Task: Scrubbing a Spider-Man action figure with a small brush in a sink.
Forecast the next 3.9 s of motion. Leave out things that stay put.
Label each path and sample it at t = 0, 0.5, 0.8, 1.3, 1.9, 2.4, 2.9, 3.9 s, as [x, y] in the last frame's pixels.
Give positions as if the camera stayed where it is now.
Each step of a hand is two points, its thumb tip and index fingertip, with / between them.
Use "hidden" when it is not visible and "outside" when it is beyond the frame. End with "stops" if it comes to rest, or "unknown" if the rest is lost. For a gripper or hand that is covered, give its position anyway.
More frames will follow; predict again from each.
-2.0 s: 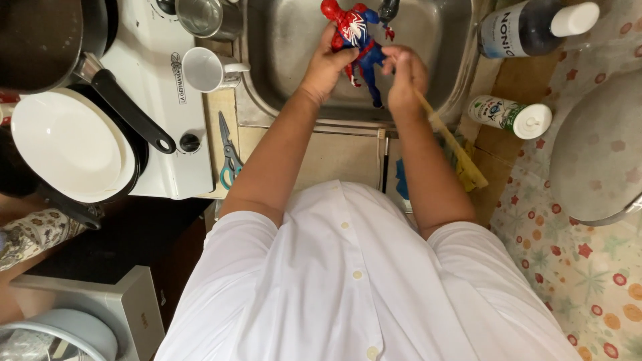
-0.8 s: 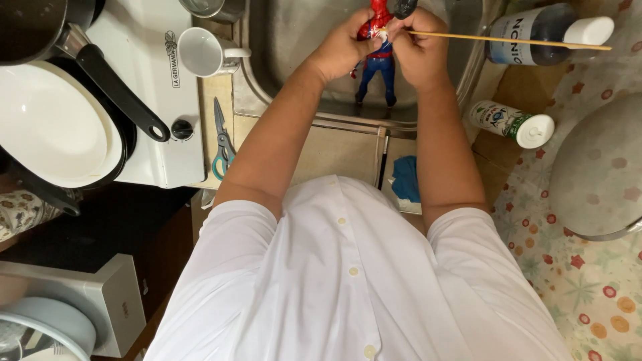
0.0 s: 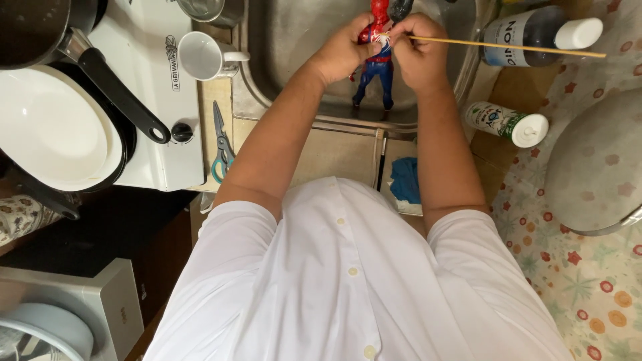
long thin wooden stick brush: [494, 45] [495, 47] [493, 48] [493, 46] [488, 50] [491, 46] [492, 46] [505, 29]

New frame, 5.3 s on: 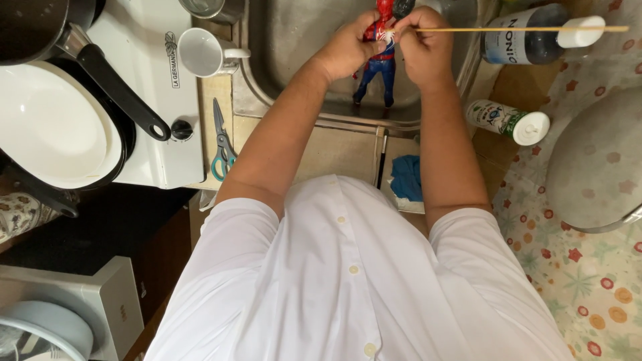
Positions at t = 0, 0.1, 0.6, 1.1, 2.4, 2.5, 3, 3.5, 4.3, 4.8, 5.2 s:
long thin wooden stick brush: [508, 29] [504, 33] [505, 29] [506, 30] [478, 70] [478, 70] [487, 72] [482, 73] [461, 79] stops
right hand: [405, 26]/[397, 33] [405, 27]/[397, 33] [403, 29]/[396, 33] [404, 27]/[398, 30] [397, 40]/[390, 41] [398, 38]/[389, 40] [405, 40]/[400, 41] [406, 40]/[398, 40] [402, 38]/[394, 39] stops

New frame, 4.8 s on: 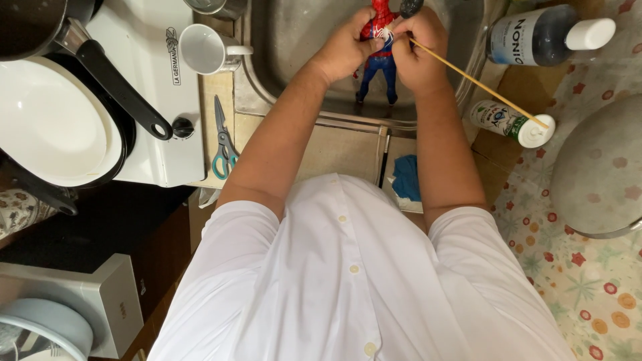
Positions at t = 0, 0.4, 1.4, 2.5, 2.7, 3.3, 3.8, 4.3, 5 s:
long thin wooden stick brush: [467, 77] [467, 77] [473, 75] [474, 71] [480, 72] [479, 64] [482, 62] [481, 63] [492, 61]
right hand: [404, 32]/[397, 34] [404, 33]/[398, 34] [405, 33]/[398, 35] [406, 30]/[399, 32] [404, 31]/[398, 32] [407, 29]/[396, 33] [405, 29]/[398, 30] [404, 30]/[397, 32] [420, 26]/[413, 27]

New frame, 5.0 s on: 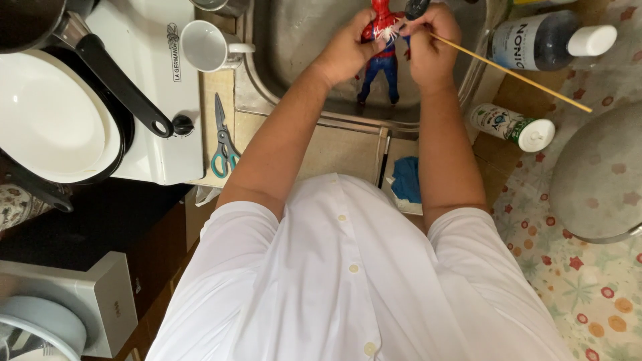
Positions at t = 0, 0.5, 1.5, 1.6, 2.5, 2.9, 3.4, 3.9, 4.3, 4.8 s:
right hand: [422, 28]/[415, 29] [408, 31]/[400, 34] stops

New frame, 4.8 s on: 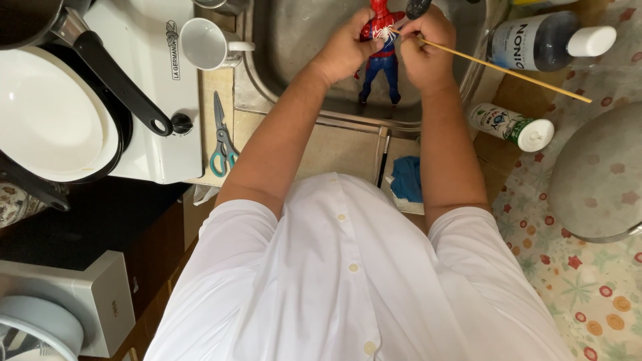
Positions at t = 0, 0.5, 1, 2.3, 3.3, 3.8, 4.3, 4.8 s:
long thin wooden stick brush: [491, 65] [487, 65] [495, 63] [472, 70] stops
left hand: [384, 41]/[388, 24] [383, 39]/[387, 23] [387, 37]/[391, 19] [382, 35]/[379, 10] [384, 35]/[382, 18] stops

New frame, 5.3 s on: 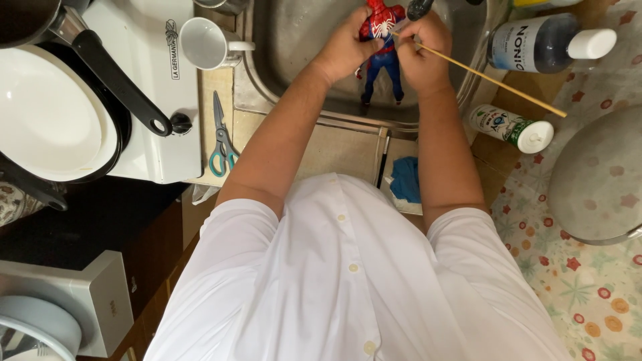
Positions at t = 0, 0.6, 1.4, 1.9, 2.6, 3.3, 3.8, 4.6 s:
long thin wooden stick brush: [478, 73] [473, 73] [464, 76] [481, 67] [493, 68] [467, 77] [463, 80] [460, 83]
left hand: [383, 42]/[383, 17] [381, 43]/[380, 12] [379, 44]/[378, 15] [386, 45]/[380, 19] [384, 12]/[386, 23] [382, 47]/[374, 27] [386, 46]/[380, 27] [389, 44]/[379, 27]
right hand: [410, 37]/[403, 39] [406, 36]/[401, 40] [403, 42]/[395, 41] [400, 33]/[398, 39] [426, 32]/[423, 34] [400, 38]/[393, 40] stops

